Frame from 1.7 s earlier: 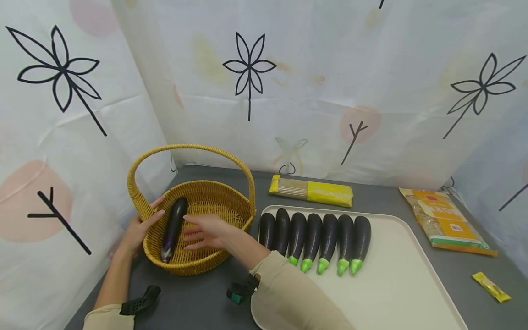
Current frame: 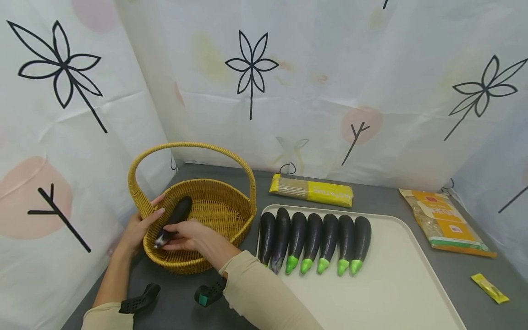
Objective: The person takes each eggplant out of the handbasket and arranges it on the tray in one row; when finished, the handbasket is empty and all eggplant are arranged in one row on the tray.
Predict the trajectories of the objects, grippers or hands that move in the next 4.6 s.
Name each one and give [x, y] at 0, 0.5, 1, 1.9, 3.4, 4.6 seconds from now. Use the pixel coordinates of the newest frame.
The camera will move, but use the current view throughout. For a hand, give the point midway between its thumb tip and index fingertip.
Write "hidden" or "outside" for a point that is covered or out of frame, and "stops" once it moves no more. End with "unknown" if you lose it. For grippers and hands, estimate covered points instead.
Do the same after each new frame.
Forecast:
dark purple eggplant with grayish stem: [175, 220] [183, 210] [203, 216] [279, 254] [384, 247] [379, 245]
right hand: [162, 228] [178, 215] [205, 219] [285, 258] [391, 253] [385, 246]

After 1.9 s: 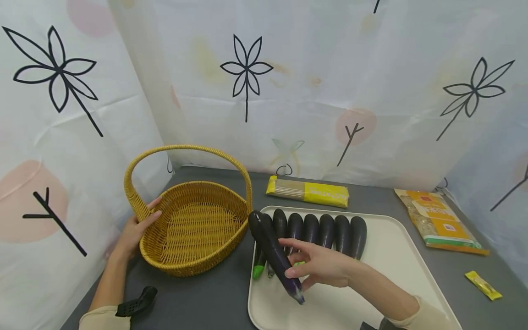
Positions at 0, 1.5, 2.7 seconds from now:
dark purple eggplant with grayish stem: [276, 255] [380, 246] [374, 244]
right hand: [281, 259] [386, 252] [380, 245]

